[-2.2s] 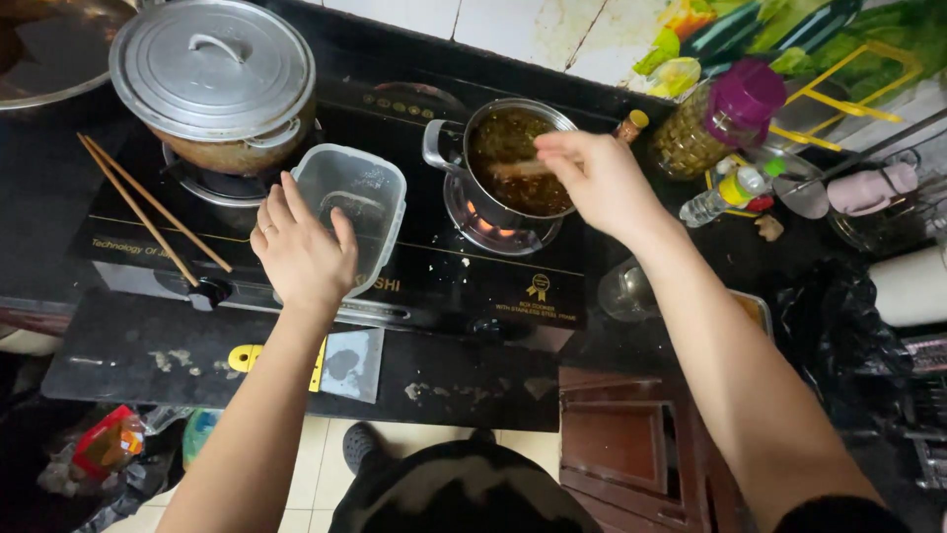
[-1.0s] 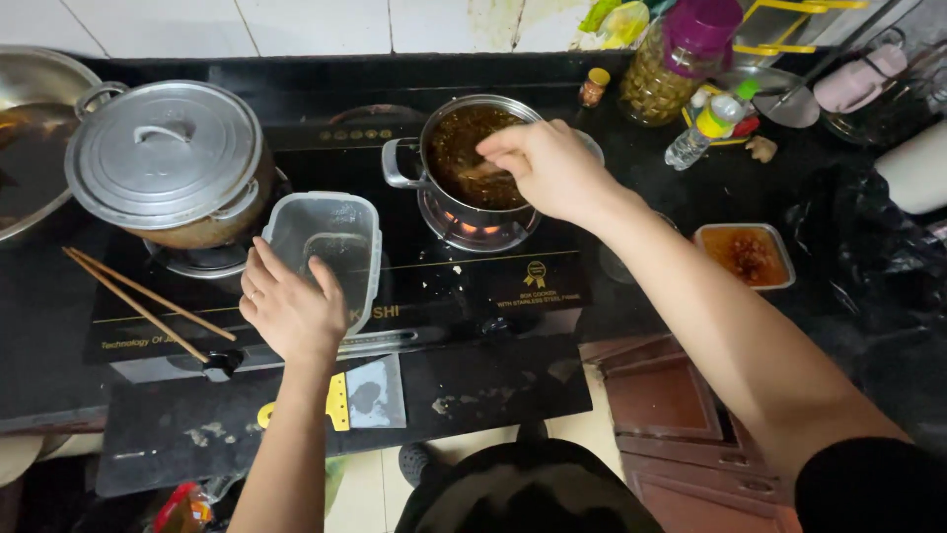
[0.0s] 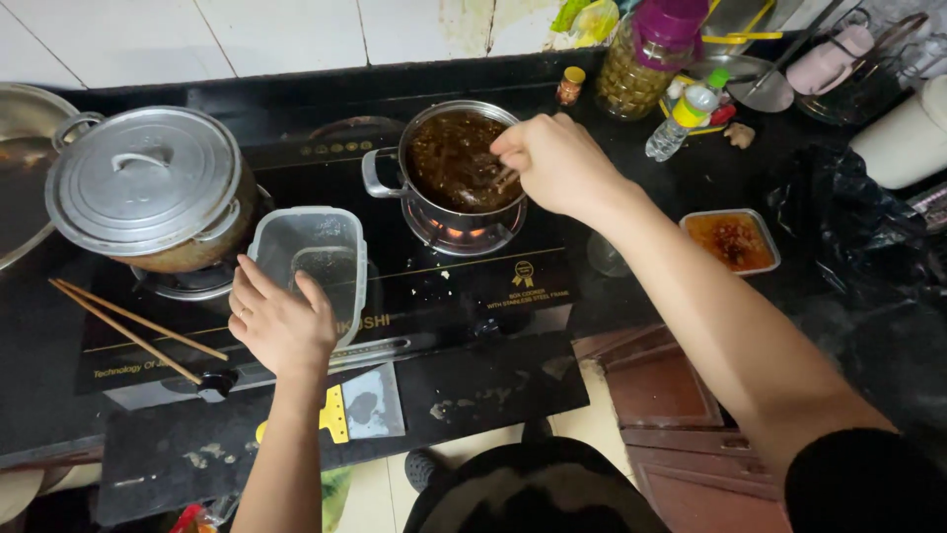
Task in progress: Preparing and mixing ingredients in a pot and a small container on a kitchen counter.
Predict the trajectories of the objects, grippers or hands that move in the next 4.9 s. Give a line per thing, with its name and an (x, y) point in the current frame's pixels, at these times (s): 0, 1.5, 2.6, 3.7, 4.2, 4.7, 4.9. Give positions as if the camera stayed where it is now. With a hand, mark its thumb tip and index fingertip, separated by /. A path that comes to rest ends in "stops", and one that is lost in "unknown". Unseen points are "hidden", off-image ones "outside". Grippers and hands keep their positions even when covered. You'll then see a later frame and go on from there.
pair of wooden chopsticks: (506, 175) (500, 178) (471, 180) (478, 174) (479, 189) (495, 171) (496, 182)
right hand: (514, 154)/(492, 143) (512, 156)/(487, 142) (485, 158)/(464, 149) (488, 163)/(473, 163) (493, 180)/(479, 183) (519, 174)/(505, 172) (541, 216)/(527, 203)

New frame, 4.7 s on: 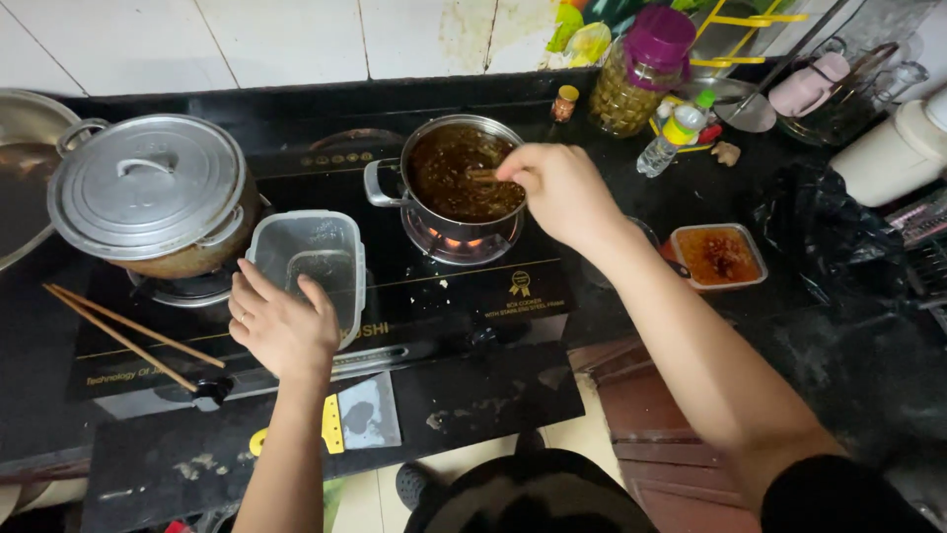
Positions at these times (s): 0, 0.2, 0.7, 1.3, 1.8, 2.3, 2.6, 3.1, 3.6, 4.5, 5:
pair of wooden chopsticks: (491, 175) (493, 185) (491, 187) (411, 300) (367, 329) (367, 329) (367, 329) (344, 336) (678, 389) outside (887, 345)
clear rectangular plastic container: (306, 275) (310, 277) (321, 275) (333, 296) (327, 312) (327, 312) (327, 312) (327, 312) (327, 312) hidden hidden
left hand: (304, 281)/(236, 265) (306, 281)/(239, 265) (310, 280)/(243, 265) (283, 310)/(246, 306) (300, 345)/(271, 338) (306, 384)/(273, 371) (335, 410)/(310, 403) (365, 342)/(386, 351) (682, 490)/(701, 523) (731, 400)/(718, 376) (690, 367)/(668, 343)
right hand: (515, 178)/(501, 175) (537, 217)/(524, 205) (527, 271)/(515, 257) (469, 315)/(461, 298) (431, 335)/(424, 316) (488, 356)/(472, 346) (507, 386)/(497, 376) (606, 482)/(589, 470) (690, 485)/(708, 453) outside (890, 341)/(877, 335)

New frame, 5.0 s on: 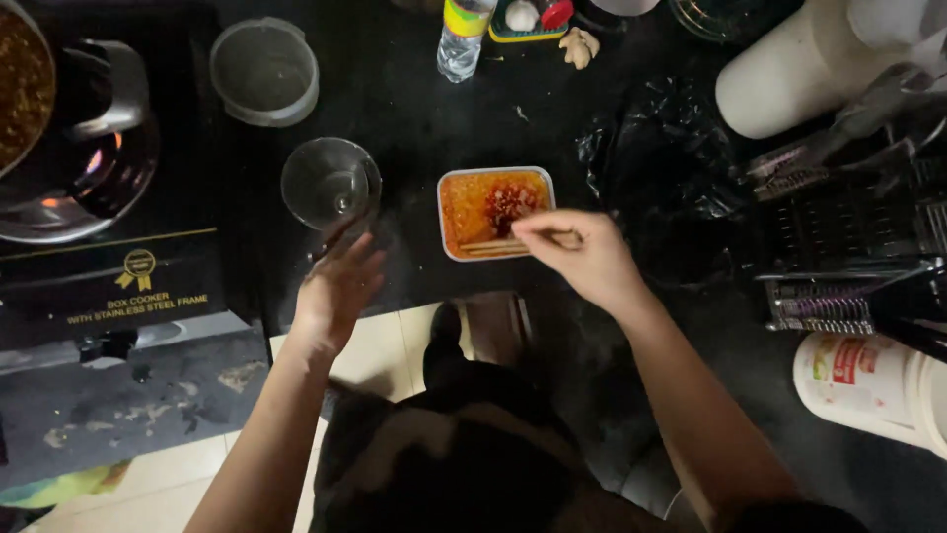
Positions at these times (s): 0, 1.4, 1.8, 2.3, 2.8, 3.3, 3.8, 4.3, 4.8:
pair of wooden chopsticks: (518, 243) (561, 237) (588, 239) (572, 239) (565, 256) (552, 259) (552, 250) (568, 243) (562, 249)
left hand: (349, 260)/(350, 231) (445, 244)/(448, 228) (444, 246)/(447, 228) (440, 246)/(443, 230) (441, 244)/(439, 229) (426, 269)/(424, 253) (441, 242)/(435, 234) stops
right hand: (526, 237)/(517, 230) (567, 240)/(559, 226) (608, 236)/(602, 221) (605, 242)/(603, 226) (583, 261)/(581, 246) (583, 255)/(577, 242) stops

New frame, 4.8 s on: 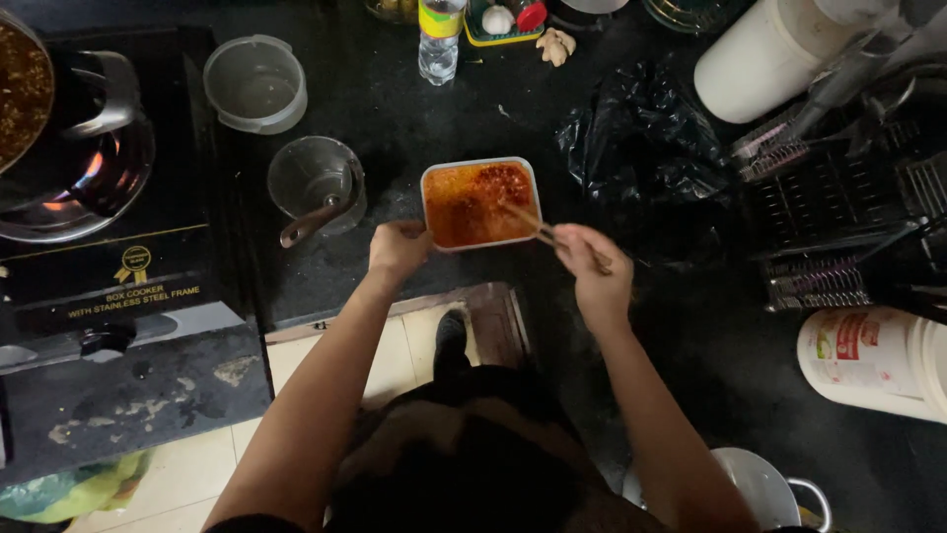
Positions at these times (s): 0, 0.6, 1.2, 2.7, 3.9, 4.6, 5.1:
pair of wooden chopsticks: (550, 234) (516, 233) (494, 237) (494, 256) (518, 202) (524, 191) (525, 194)
left hand: (432, 233)/(422, 227) (433, 236)/(425, 224) (435, 232)/(425, 219) (427, 230)/(421, 214) (429, 222)/(419, 213) (420, 224)/(416, 212) (420, 224)/(411, 212)
right hand: (576, 234)/(568, 224) (542, 240)/(532, 230) (511, 242)/(504, 230) (515, 262)/(510, 252) (530, 172)/(528, 176) (536, 171)/(535, 175) (534, 166)/(534, 170)

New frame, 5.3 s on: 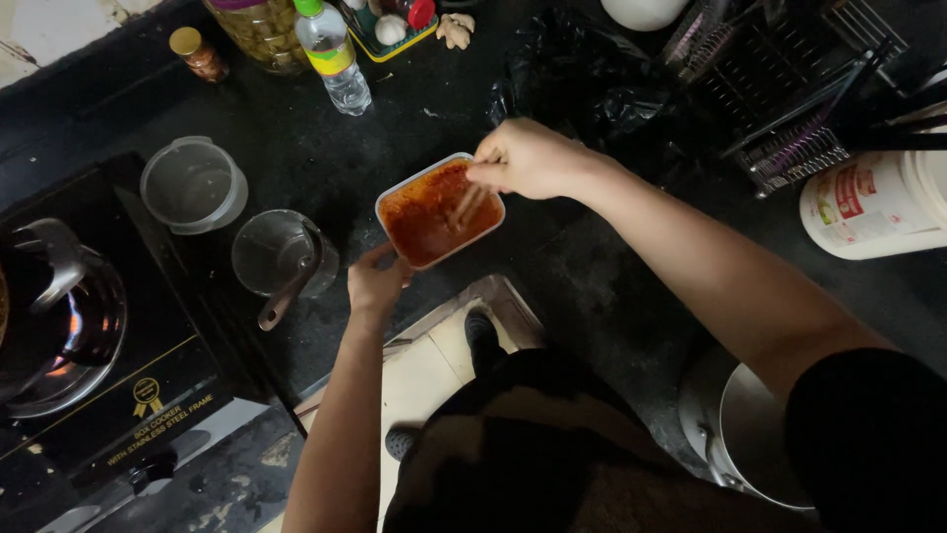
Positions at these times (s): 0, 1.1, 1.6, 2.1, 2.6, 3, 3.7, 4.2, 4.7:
pair of wooden chopsticks: (473, 197) (473, 173) (467, 173) (465, 188) (465, 193) (474, 166) (465, 193) (467, 183) (482, 169)
right hand: (472, 168)/(479, 171) (469, 164)/(474, 164) (465, 160)/(469, 161) (466, 168)/(470, 169) (460, 167)/(465, 165) (467, 152)/(474, 152) (471, 159)/(473, 162) (485, 152)/(482, 155) (495, 151)/(490, 155)

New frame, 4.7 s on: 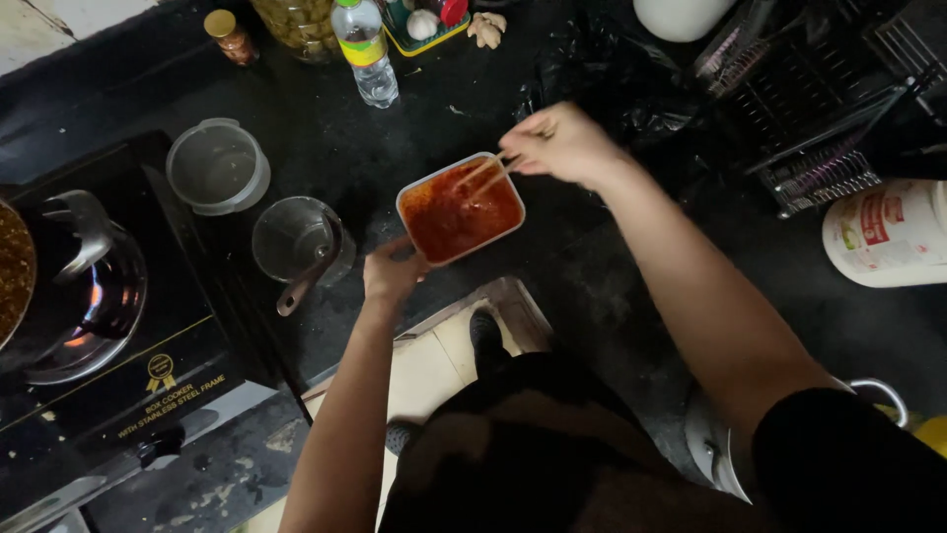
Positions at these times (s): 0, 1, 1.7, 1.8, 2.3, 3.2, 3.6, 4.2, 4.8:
pair of wooden chopsticks: (493, 167) (497, 200) (499, 176) (476, 201) (466, 199) (459, 205) (475, 194) (489, 199) (488, 198)
right hand: (507, 150)/(501, 153) (511, 161)/(507, 166) (501, 159)/(497, 164) (493, 165)/(489, 169) (475, 168)/(474, 173) (458, 181)/(455, 179) (473, 184)/(470, 182) (497, 182)/(493, 181) (501, 189)/(493, 186)

